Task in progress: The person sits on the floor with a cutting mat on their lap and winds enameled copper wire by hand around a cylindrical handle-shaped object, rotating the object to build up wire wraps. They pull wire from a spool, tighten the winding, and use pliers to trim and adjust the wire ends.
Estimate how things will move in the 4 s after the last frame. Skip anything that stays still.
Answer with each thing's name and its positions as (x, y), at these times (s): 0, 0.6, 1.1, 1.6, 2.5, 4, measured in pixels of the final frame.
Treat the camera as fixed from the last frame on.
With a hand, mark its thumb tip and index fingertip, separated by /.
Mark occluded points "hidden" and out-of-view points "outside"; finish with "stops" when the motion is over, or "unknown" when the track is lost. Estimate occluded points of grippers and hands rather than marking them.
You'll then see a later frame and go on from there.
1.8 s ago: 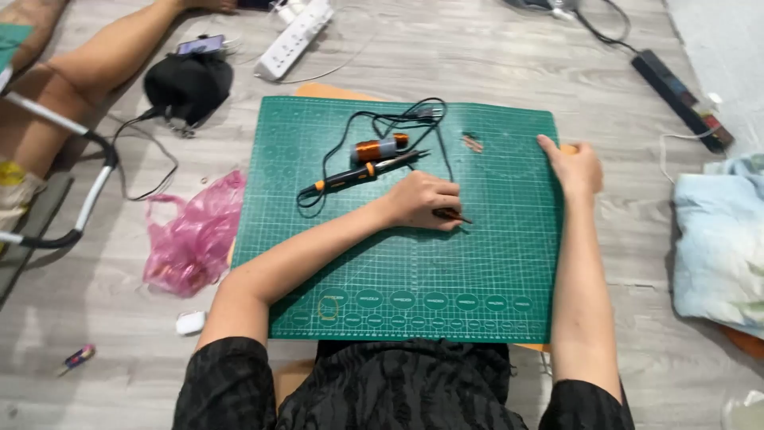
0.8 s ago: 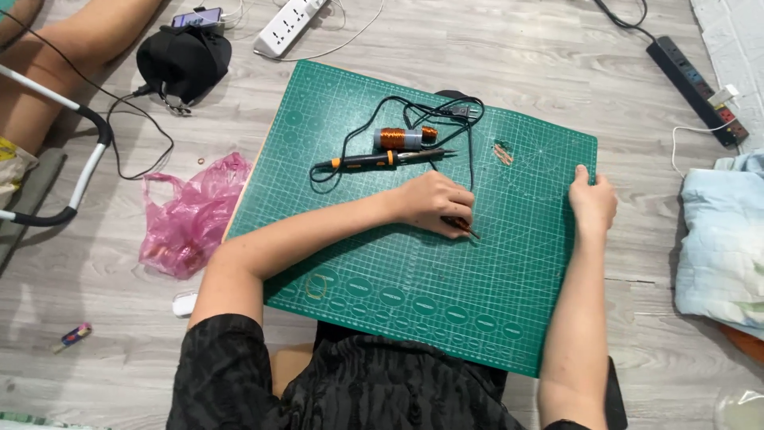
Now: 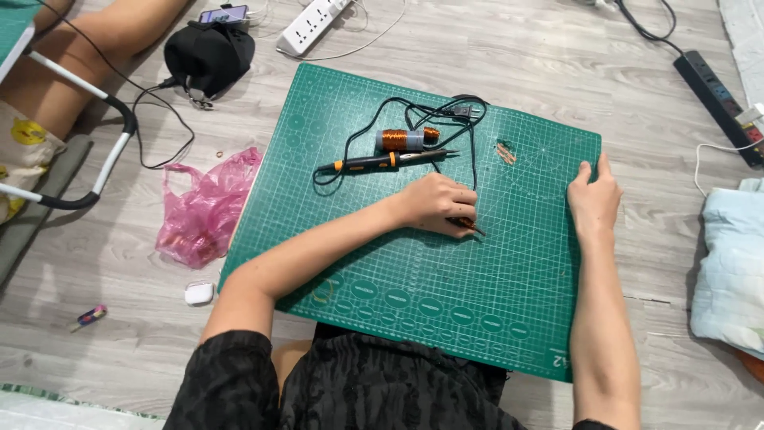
green cutting mat: (420, 217) (420, 207) (437, 208) stops
brown-handled tool wound with copper wire: (462, 222) (454, 200) (449, 181) (449, 184) (445, 188) (430, 211)
left hand: (474, 229)/(467, 216) (466, 204)/(460, 196) (469, 184)/(461, 174) (469, 184)/(462, 176) (467, 188)/(461, 182) (445, 163)/(455, 175)
right hand: (585, 165)/(601, 154) (573, 153)/(601, 120) (462, 197)/(464, 169) (466, 197)/(467, 177) (461, 214)/(452, 218) (468, 189)/(462, 204)

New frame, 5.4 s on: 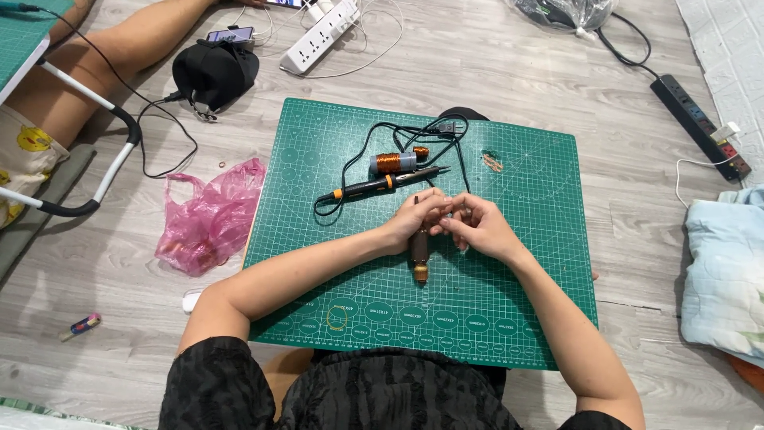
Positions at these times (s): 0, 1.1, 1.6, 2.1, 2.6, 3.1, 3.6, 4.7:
brown-handled tool wound with copper wire: (419, 245) (420, 246) (421, 241) (425, 241) (453, 211) (452, 208) (448, 206) (431, 195)
left hand: (450, 198)/(443, 207) (425, 200)/(432, 207) (420, 198)/(431, 210) (423, 201)/(449, 205) (472, 244)/(463, 190) (464, 231)/(456, 191) (449, 222)/(458, 192) (441, 197)/(442, 184)
right hand: (445, 222)/(444, 211) (422, 242)/(437, 241) (417, 250)/(433, 242) (422, 254)/(429, 243) (446, 220)/(455, 210) (452, 218)/(457, 207) (465, 203)/(459, 207) (463, 203)/(454, 198)

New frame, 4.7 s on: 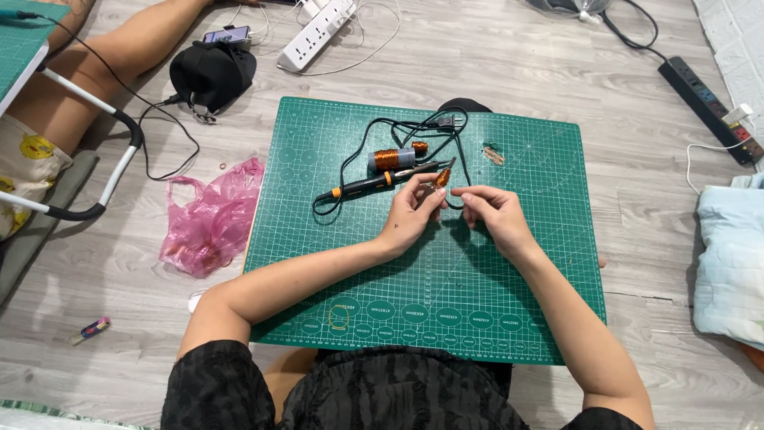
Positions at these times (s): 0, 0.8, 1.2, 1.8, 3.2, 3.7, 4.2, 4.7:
brown-handled tool wound with copper wire: (432, 189) (430, 192) (424, 206) (420, 200) (422, 208) (426, 211) (427, 211) (436, 213)
left hand: (442, 191)/(443, 176) (443, 185)/(448, 197) (426, 171)/(433, 188) (421, 163)/(429, 179) (429, 171)/(434, 188) (438, 182)/(441, 200) (438, 184)/(439, 202) (437, 194)/(445, 213)
right hand: (466, 196)/(456, 191) (450, 210)/(445, 203) (456, 214)/(448, 215) (426, 249)/(425, 245) (557, 189)/(542, 191) (459, 205)/(456, 198) (460, 203)/(449, 199) (467, 212)/(451, 207)

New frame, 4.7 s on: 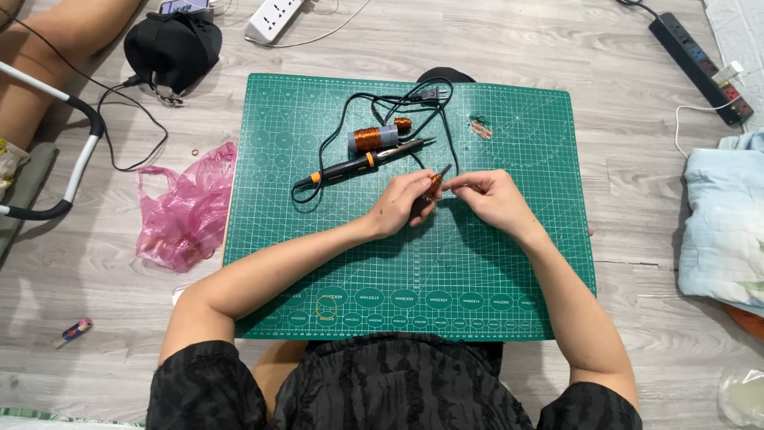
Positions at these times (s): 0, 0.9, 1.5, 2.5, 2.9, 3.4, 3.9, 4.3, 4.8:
brown-handled tool wound with copper wire: (427, 195) (443, 202) (426, 196) (416, 211) (416, 204) (415, 203) (428, 228) (412, 197) (425, 220)
left hand: (428, 176)/(437, 195) (440, 194)/(461, 188) (429, 193)/(444, 175) (418, 207)/(427, 202) (417, 203)/(425, 198) (427, 206)/(430, 193) (441, 240)/(444, 203) (426, 200)/(429, 185) (439, 224)/(447, 217)
right hand: (460, 192)/(443, 188) (460, 166)/(456, 163) (443, 156)/(446, 153) (429, 176)/(424, 178) (443, 192)/(442, 191) (451, 198)/(444, 196) (450, 202)/(458, 204) (445, 193)/(445, 201) (450, 194)/(443, 200)

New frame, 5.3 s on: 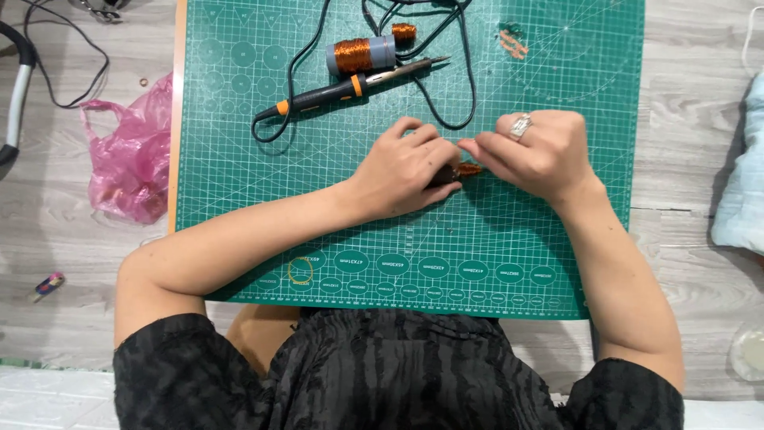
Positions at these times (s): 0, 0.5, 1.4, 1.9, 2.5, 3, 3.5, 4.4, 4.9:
brown-handled tool wound with copper wire: (448, 173) (454, 161) (438, 114) (452, 158) (453, 159) (445, 140) (431, 111) (440, 123) (442, 143)
left hand: (463, 180)/(452, 159) (466, 168)/(457, 147) (452, 117)/(453, 104) (469, 168)/(465, 147) (464, 165)/(468, 147) (453, 147)/(462, 118) (442, 111)/(452, 91) (445, 118)/(469, 102) (460, 153)/(466, 126)
right hand: (468, 136)/(488, 144) (477, 139)/(489, 141) (498, 114)/(475, 119) (483, 105)/(483, 107) (494, 95)/(482, 99) (491, 97)/(488, 98) (491, 99)/(482, 109) (488, 119)/(468, 113) (482, 115)/(484, 117)

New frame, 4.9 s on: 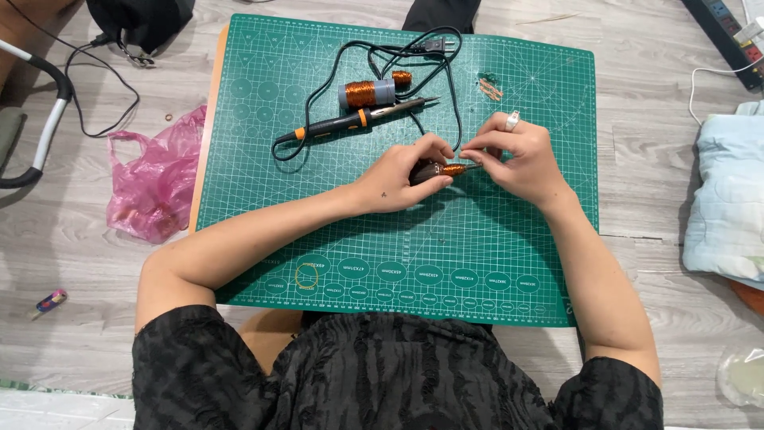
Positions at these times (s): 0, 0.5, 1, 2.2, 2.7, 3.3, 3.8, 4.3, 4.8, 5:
brown-handled tool wound with copper wire: (432, 171) (430, 172) (427, 151) (427, 156) (428, 152) (428, 154) (428, 153) (426, 156) (429, 168) (427, 167)
left hand: (447, 179)/(452, 157) (448, 178)/(456, 156) (435, 152)/(449, 138) (442, 163)/(452, 140) (440, 155)/(451, 138) (440, 157)/(453, 142) (439, 155)/(451, 138) (441, 160)/(454, 142) (445, 174)/(452, 147) (444, 170)/(454, 150)
right hand: (464, 149)/(466, 150) (463, 150)/(471, 157) (460, 146)/(463, 157) (458, 154)/(456, 158) (463, 146)/(462, 152) (474, 147)/(466, 158) (455, 155)/(459, 155) (457, 149)/(460, 155) (461, 147)/(455, 155) (454, 150)/(451, 158)

